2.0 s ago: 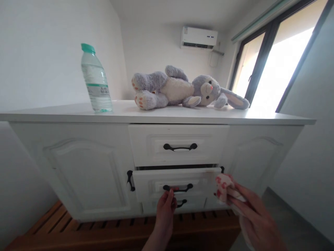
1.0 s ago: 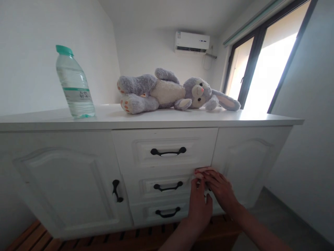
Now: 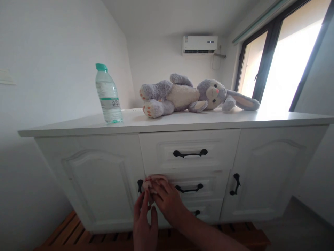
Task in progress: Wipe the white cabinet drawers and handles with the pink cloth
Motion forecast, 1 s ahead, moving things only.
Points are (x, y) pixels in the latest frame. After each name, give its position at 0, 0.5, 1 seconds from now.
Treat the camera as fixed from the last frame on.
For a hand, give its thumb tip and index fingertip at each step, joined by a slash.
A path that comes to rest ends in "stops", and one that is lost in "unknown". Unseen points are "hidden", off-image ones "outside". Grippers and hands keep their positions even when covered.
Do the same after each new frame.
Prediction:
pink and red cloth: (153, 184) (211, 181) (188, 198)
left hand: (154, 208)/(149, 193) (209, 200)/(207, 182) (185, 215)/(186, 198)
right hand: (153, 199)/(150, 193) (210, 189)/(201, 182) (188, 205)/(181, 197)

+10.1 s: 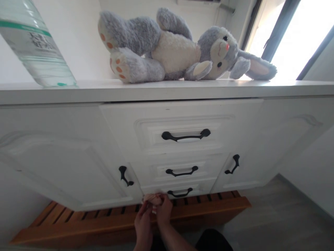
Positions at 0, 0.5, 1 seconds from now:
pink and red cloth: (154, 200) (172, 199) (162, 210)
left hand: (152, 206)/(148, 201) (197, 197)/(198, 188) (178, 200)/(181, 197)

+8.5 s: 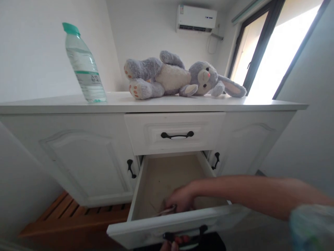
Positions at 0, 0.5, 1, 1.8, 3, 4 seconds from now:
pink and red cloth: (170, 209) (205, 203) (154, 229) (174, 173) (193, 173) (174, 159)
white drawer with black handle: hidden hidden (178, 207) hidden (174, 165) (174, 165)
right hand: (177, 220)/(172, 223) (198, 209)/(204, 204) outside (175, 186)/(169, 182) (191, 179)/(188, 177) (179, 165)/(174, 161)

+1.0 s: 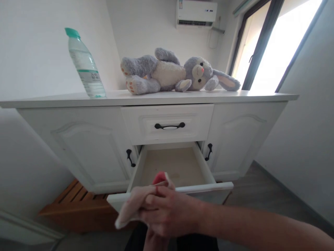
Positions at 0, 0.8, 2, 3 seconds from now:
pink and red cloth: (144, 199) (164, 157) (188, 163) (169, 149)
white drawer with black handle: (171, 191) hidden (170, 156) (170, 156)
right hand: (148, 223)/(143, 219) (165, 168)/(160, 164) (185, 168)/(183, 166) (173, 155)/(169, 151)

